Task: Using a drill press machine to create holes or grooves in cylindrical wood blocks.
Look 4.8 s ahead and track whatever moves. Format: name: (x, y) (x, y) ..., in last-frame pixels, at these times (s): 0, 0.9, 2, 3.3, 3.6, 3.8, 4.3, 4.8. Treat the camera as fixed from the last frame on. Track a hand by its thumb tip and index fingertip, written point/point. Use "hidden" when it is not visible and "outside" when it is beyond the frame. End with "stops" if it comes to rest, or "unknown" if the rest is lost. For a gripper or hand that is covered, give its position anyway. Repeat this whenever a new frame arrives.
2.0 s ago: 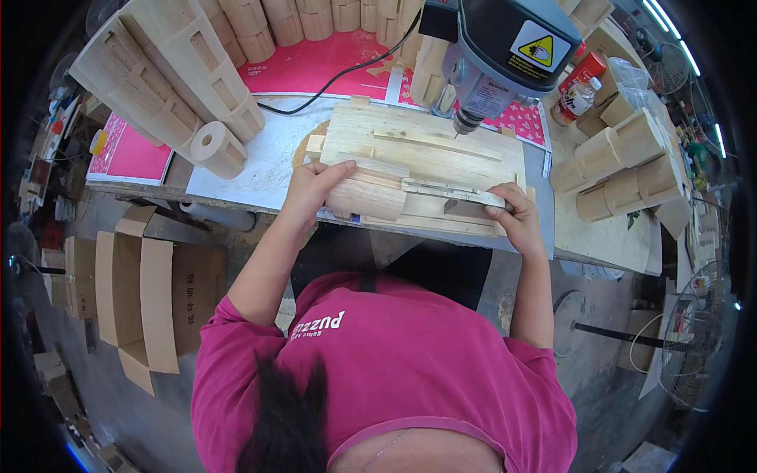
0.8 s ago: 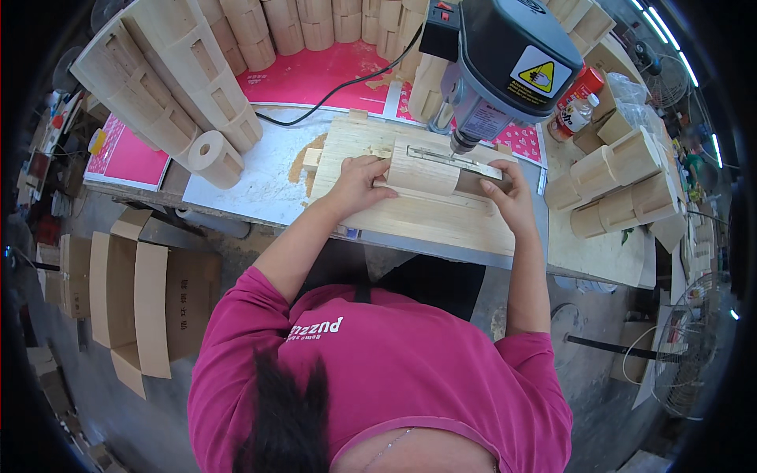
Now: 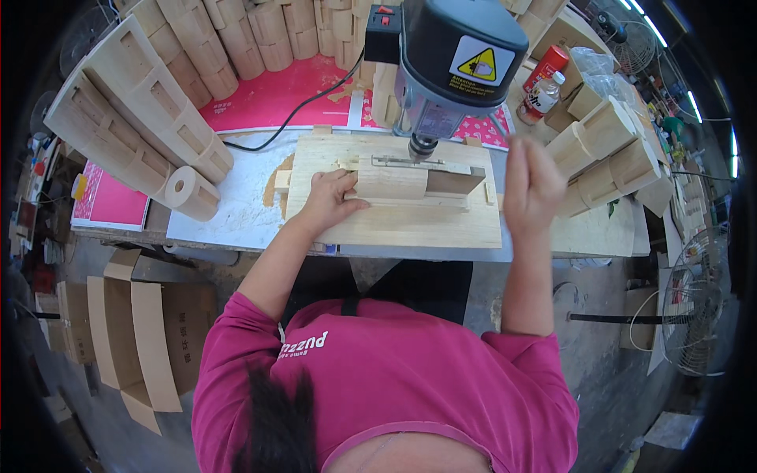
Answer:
slotted wooden cylinder: (393, 179) (419, 179) (419, 179) (326, 231) (383, 218) (397, 213) (394, 176) (393, 178)
wooden jig with metal guide: (428, 186) (452, 187) (449, 188) (401, 235) (421, 230) (431, 224) (426, 186) (426, 187)
drill press feed lever with red knob: (506, 132) (528, 48) (534, 61) hidden (531, 49) stops
left hand: (364, 209)/(362, 184) (389, 205)/(390, 182) (391, 210)/(386, 185) (298, 208)/(301, 225) (367, 241)/(360, 211) (371, 245)/(365, 208) (366, 209)/(363, 176) (363, 209)/(360, 180)
right hand: (515, 140)/(513, 142) (516, 22)/(515, 43) (526, 45)/(522, 53) (449, 233)/(448, 217) (451, 225)/(451, 210) (461, 218)/(464, 201) (457, 181)/(461, 164) (518, 34)/(514, 36)

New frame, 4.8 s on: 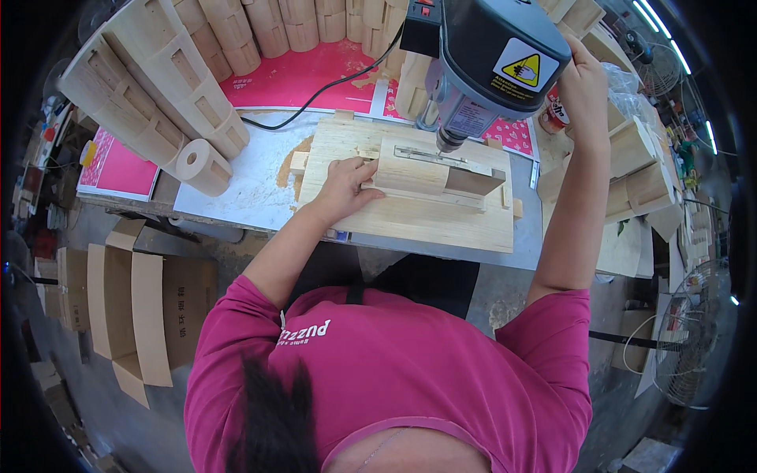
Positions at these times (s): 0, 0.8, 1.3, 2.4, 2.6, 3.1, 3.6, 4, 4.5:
slotted wooden cylinder: (413, 169) (412, 172) (437, 175) (433, 172) (443, 171) (320, 201) (164, 148) (179, 143) (173, 143)
wooden jig with metal guide: (446, 182) (446, 184) (467, 188) (465, 185) (478, 186) (447, 234) (416, 261) (416, 263) (425, 241)
drill press feed lever with red knob: (565, 57) (520, 147) (552, 89) (550, 46) (562, 85) hidden hidden hidden (570, 59)
left hand: (379, 197)/(380, 167) (378, 195)/(381, 173) (402, 199)/(405, 170) (415, 196)/(404, 168) (425, 197)/(410, 170) (316, 222)/(307, 187) (168, 150)/(148, 140) (188, 139)/(167, 130) (108, 86)/(119, 80)
right hand: (558, 41)/(552, 43) (517, 164)/(513, 160) (567, 53)/(562, 65) (545, 35)/(542, 43) (542, 104)/(540, 86) (480, 233)/(484, 221) (454, 251)/(457, 240) (460, 258)/(465, 244) (473, 236)/(476, 224)

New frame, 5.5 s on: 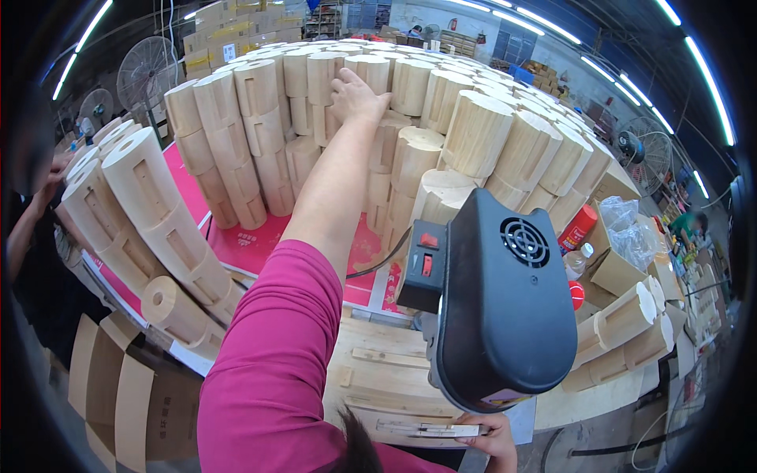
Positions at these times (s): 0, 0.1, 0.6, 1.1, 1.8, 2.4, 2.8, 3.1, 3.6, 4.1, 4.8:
slotted wooden cylinder: (369, 74) (367, 76) (366, 77) (374, 83) (294, 240) (335, 396) (365, 395) (396, 403) (424, 375) (407, 366) (408, 364)
wooden jig with metal guide: (435, 435) (431, 435) (431, 434) (431, 436) (423, 421) (414, 408) (418, 408) (431, 407) (453, 385) (440, 378) (440, 377)
left hand: (389, 97)/(342, 76) (386, 98)/(340, 78) (384, 94)/(336, 82) (391, 98)/(344, 80) (278, 243)/(272, 195) (344, 399)/(353, 368) (369, 394)/(373, 366) (373, 420)/(354, 370) (391, 400)/(390, 364) (376, 390)/(373, 361) (376, 391)/(380, 365)
right hand: (458, 440)/(460, 427) (458, 442)/(459, 426) (457, 442)/(459, 424) (459, 439)/(463, 421) (461, 427)/(465, 409) (458, 407)/(460, 393) (457, 408)/(460, 392) (468, 405)/(485, 386) (483, 382)/(502, 367) (472, 381)/(488, 357) (601, 256)/(591, 229)

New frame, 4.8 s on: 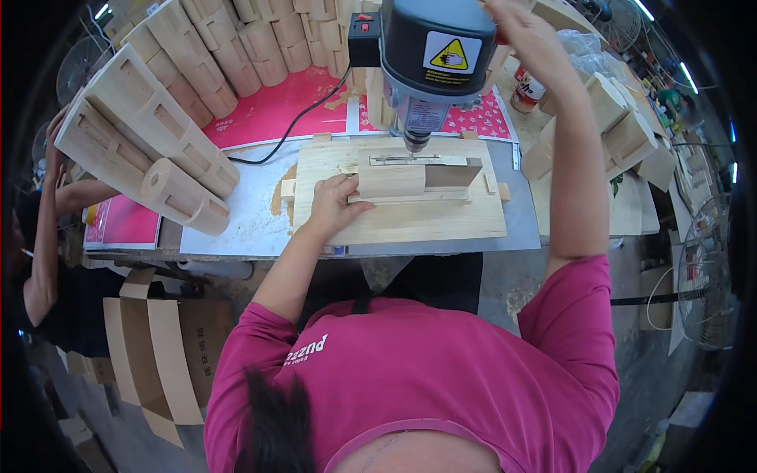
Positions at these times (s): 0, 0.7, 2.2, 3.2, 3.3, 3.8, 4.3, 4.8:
slotted wooden cylinder: (392, 174) (392, 177) (412, 179) (379, 222) (317, 232) (334, 234) (367, 219) (404, 200)
wooden jig with metal guide: (426, 181) (427, 182) (446, 185) (440, 239) (441, 253) (432, 232) (432, 221) (439, 209)
drill press feed lever with red knob: (499, 33) (475, 138) (477, 138) (502, 37) (502, 37) hidden hidden hidden
left hand: (369, 209)/(366, 181) (369, 206)/(365, 187) (389, 210)/(385, 187) (345, 240)/(327, 230) (299, 230)/(294, 226) (301, 211)/(307, 225) (346, 198)/(346, 212) (383, 235)/(372, 195)
right hand: (516, 8)/outside (466, 163)/(462, 155) (472, 161)/(473, 160) (473, 216)/(471, 212) (470, 224)/(468, 225) (490, 222)/(489, 209) (478, 212)/(475, 202) (464, 199)/(475, 181)

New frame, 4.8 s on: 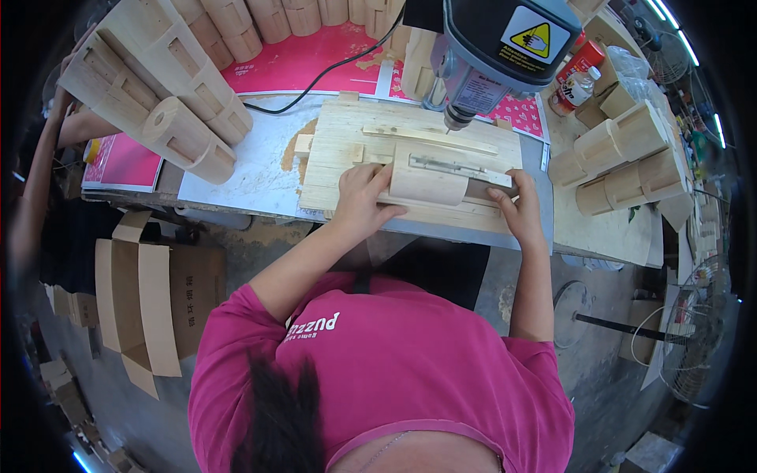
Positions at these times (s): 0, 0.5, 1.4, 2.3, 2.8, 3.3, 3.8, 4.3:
slotted wooden cylinder: (429, 177) (422, 149) (420, 152) (445, 154) (452, 150) (458, 148) (451, 165) (307, 188)
wooden jig with metal guide: (464, 194) (456, 163) (456, 165) (479, 170) (489, 158) (496, 170) (495, 187) (439, 246)
drill press feed lever with red knob: hidden hidden (530, 127) (572, 76) (516, 144) (590, 78) hidden hidden
left hand: (399, 209)/(396, 166) (390, 178)/(387, 152) (389, 182)/(390, 152) (414, 183)/(414, 155) (419, 181)/(409, 162) (431, 179)/(425, 157) (421, 190)/(408, 171) (269, 159)/(281, 173)
right hand: (491, 190)/(505, 174) (484, 160)/(497, 144) (528, 153)/(524, 139) (579, 57)/(575, 71) (509, 155)/(504, 148) (582, 34)/(581, 24) (518, 181)/(519, 169) (490, 226)/(490, 221)

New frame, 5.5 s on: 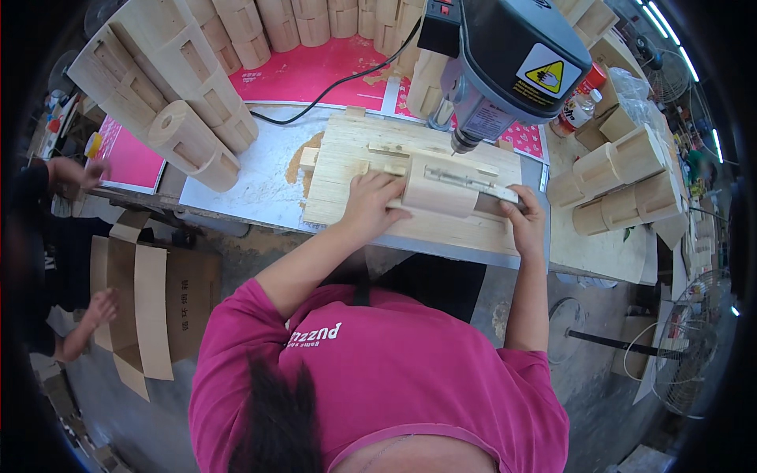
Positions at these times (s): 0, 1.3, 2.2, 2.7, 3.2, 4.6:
slotted wooden cylinder: (441, 187) (424, 168) (448, 173) (448, 172) (454, 174) (137, 110)
wooden jig with metal guide: (473, 205) (458, 182) (481, 187) (481, 185) (485, 190) (425, 252)
drill press feed lever with red knob: hidden (535, 147) (571, 99) (523, 149) (586, 62) hidden
left hand: (404, 216)/(407, 179) (389, 196)/(392, 169) (413, 199)/(414, 172) (413, 198)/(417, 171) (424, 200)/(423, 175) (137, 91)/(118, 94)
right hand: (500, 203)/(504, 189) (530, 174)/(527, 163) (583, 68)/(579, 79) (507, 177)/(507, 166) (578, 44)/(577, 44) (470, 230)/(470, 229)

